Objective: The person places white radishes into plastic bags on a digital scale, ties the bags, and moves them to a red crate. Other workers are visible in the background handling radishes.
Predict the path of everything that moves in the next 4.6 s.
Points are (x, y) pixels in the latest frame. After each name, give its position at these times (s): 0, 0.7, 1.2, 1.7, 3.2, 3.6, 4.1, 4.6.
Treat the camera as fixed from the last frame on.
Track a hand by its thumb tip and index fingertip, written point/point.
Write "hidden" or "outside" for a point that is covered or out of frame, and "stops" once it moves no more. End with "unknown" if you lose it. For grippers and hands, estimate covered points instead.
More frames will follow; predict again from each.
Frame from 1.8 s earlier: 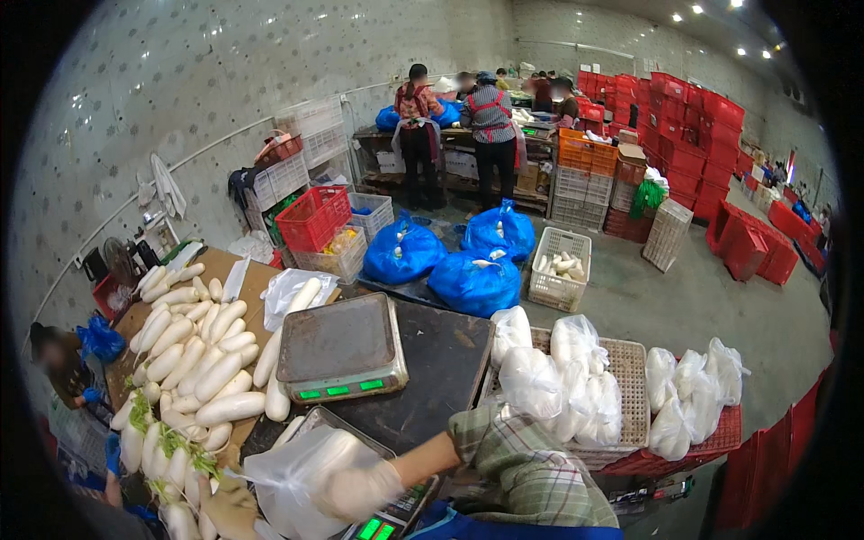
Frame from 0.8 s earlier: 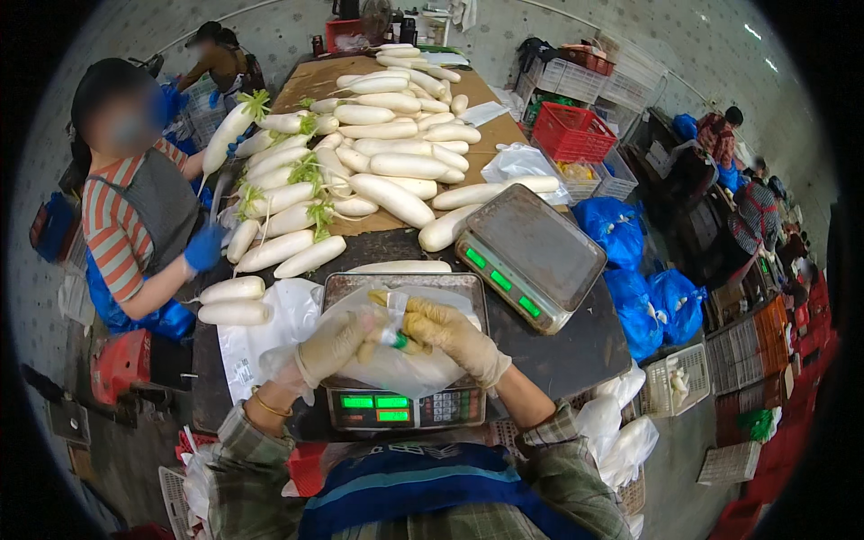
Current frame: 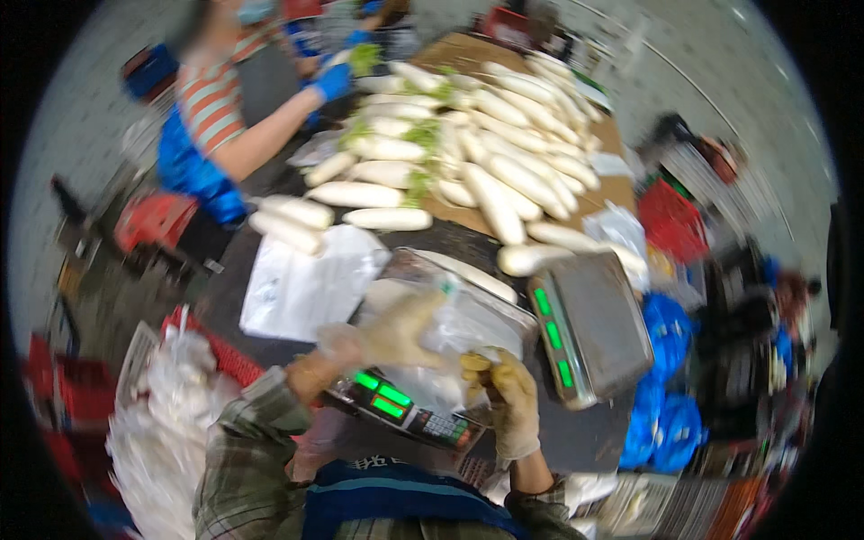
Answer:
plastic bag filled with radishes: (439, 328) (160, 440) (158, 430) (145, 414) hidden hidden hidden hidden
translucent plastic bag: hidden hidden hidden hidden (381, 259) (422, 277) (438, 291) (453, 290)
left hand: (444, 337)/(447, 302) (198, 385)/(197, 380) (174, 419)/(169, 415) (267, 299)/(253, 283) (393, 337)/(403, 316) (347, 305)/(346, 283) (371, 287)/(385, 278) (414, 313)/(423, 312)
right hand: (493, 373)/(475, 353) (266, 432)/(252, 414) (284, 443)/(272, 430) (381, 427)/(368, 410) (405, 310)/(398, 294) (463, 287)/(455, 272) (491, 293)/(489, 279) (426, 324)/(440, 312)

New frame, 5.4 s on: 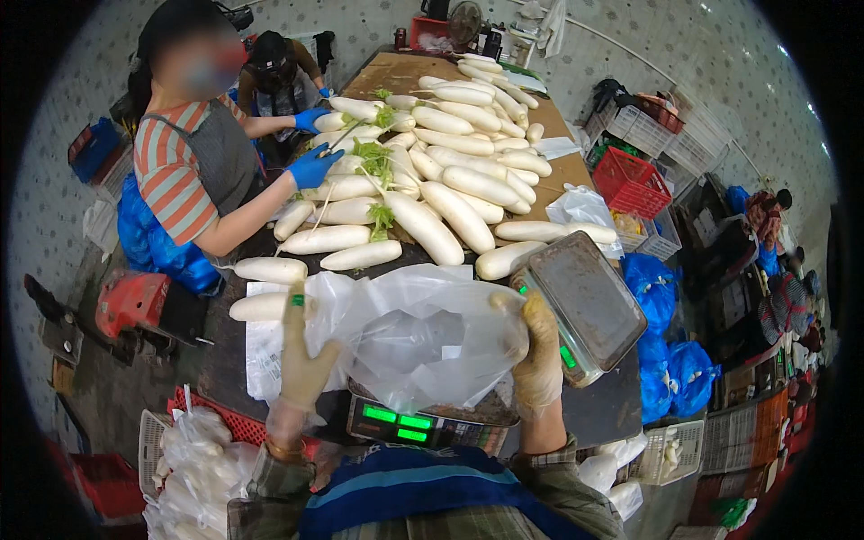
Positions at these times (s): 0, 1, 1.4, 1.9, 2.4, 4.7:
translucent plastic bag: (412, 337) (424, 359) (421, 353) (425, 357) (427, 339) (425, 364)
long white radish: (425, 227) (417, 219) (438, 224) (455, 311) (424, 344) (439, 351)
left hand: (342, 349)/(318, 297) (343, 384)/(354, 351) (352, 377)/(362, 342) (368, 344)/(381, 309) (392, 341)/(403, 324) (341, 377)/(330, 368)
right hand: (535, 299)/(517, 311) (422, 233)/(441, 202) (431, 248)/(455, 204) (452, 356)/(468, 287) (441, 370)/(434, 329) (500, 398)/(514, 380)

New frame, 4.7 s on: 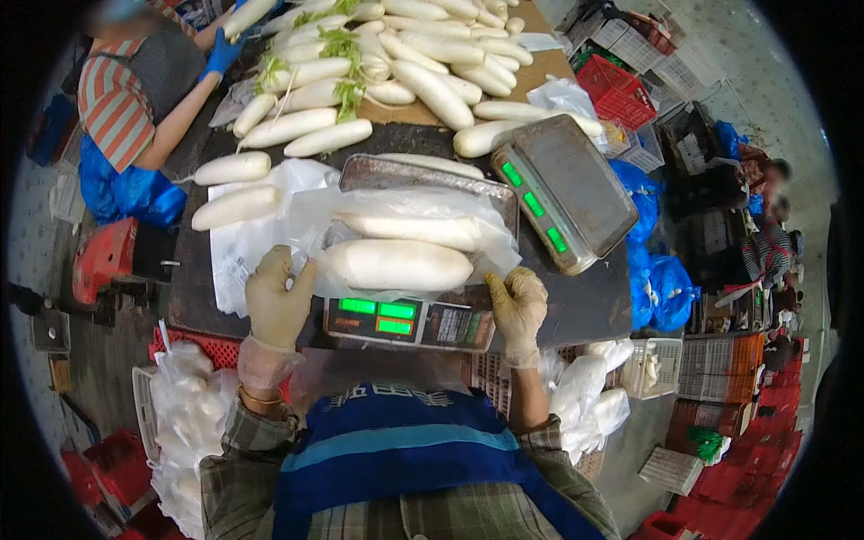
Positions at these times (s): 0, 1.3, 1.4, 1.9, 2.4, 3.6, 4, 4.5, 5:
translucent plastic bag: (405, 240) (422, 238) (405, 238) (426, 256) (410, 275) (436, 251) (406, 220) (412, 239) (410, 228)
thick white radish: (398, 265) (390, 250) (428, 229) (495, 108) (470, 80) (479, 102) stops
smooth white radish: (443, 49) (443, 49) (443, 49) (443, 49) (443, 49) (514, 106) (399, 244) (411, 258) (411, 258)
left hand: (312, 263)/(299, 255) (325, 230)/(321, 193) (345, 237)/(341, 208) (377, 266)/(362, 254) (361, 288)/(342, 260) (360, 251)/(349, 229) (308, 224)/(312, 182) (261, 279)/(269, 272) (337, 189)/(343, 182)
right hand: (489, 281)/(503, 261) (407, 290)/(409, 216) (424, 274)/(443, 200) (494, 93)/(493, 99) (456, 97)/(474, 72) (561, 102)/(542, 91) (423, 273)/(439, 222) (585, 296)/(588, 281) (519, 245)/(518, 247)

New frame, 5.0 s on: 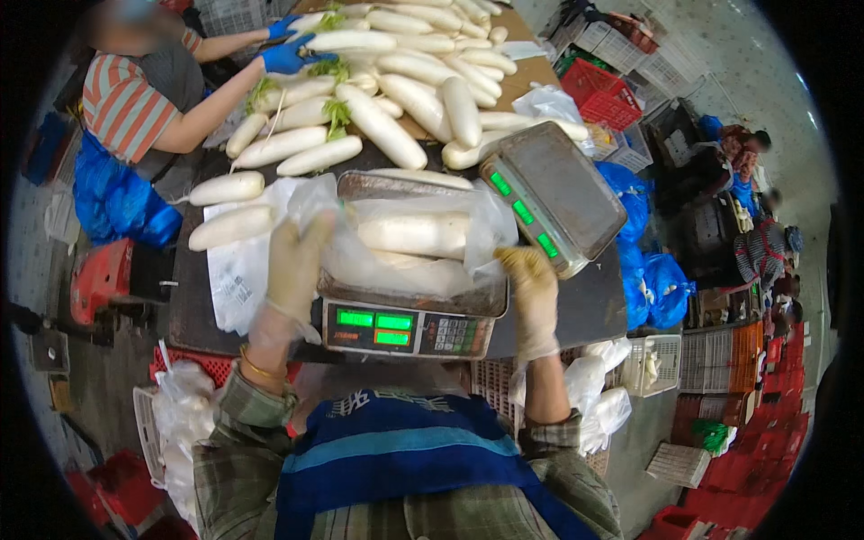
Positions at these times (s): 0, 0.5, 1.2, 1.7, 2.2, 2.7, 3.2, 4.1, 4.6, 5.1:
translucent plastic bag: (402, 243) (416, 235) (399, 252) (404, 256) (398, 257) (431, 257) (413, 264) (388, 287) (241, 533) outside
left hand: (330, 208)/(335, 201) (391, 200)/(428, 201) (454, 304)/(463, 317) (354, 233)/(367, 239) (426, 314)/(391, 328) (365, 231)/(387, 233) (358, 204)/(375, 250) (436, 254)/(434, 243) (236, 477)/(232, 471) (231, 522)/(225, 525)
right hand: (508, 253)/(508, 255) (498, 256)/(476, 257) (435, 257)/(408, 265) (456, 290)/(443, 268) (451, 261)/(456, 258) (476, 268)/(431, 271) (415, 263)/(416, 258) (518, 250)/(479, 240) (363, 342)/(342, 322) (307, 416)/(300, 413)

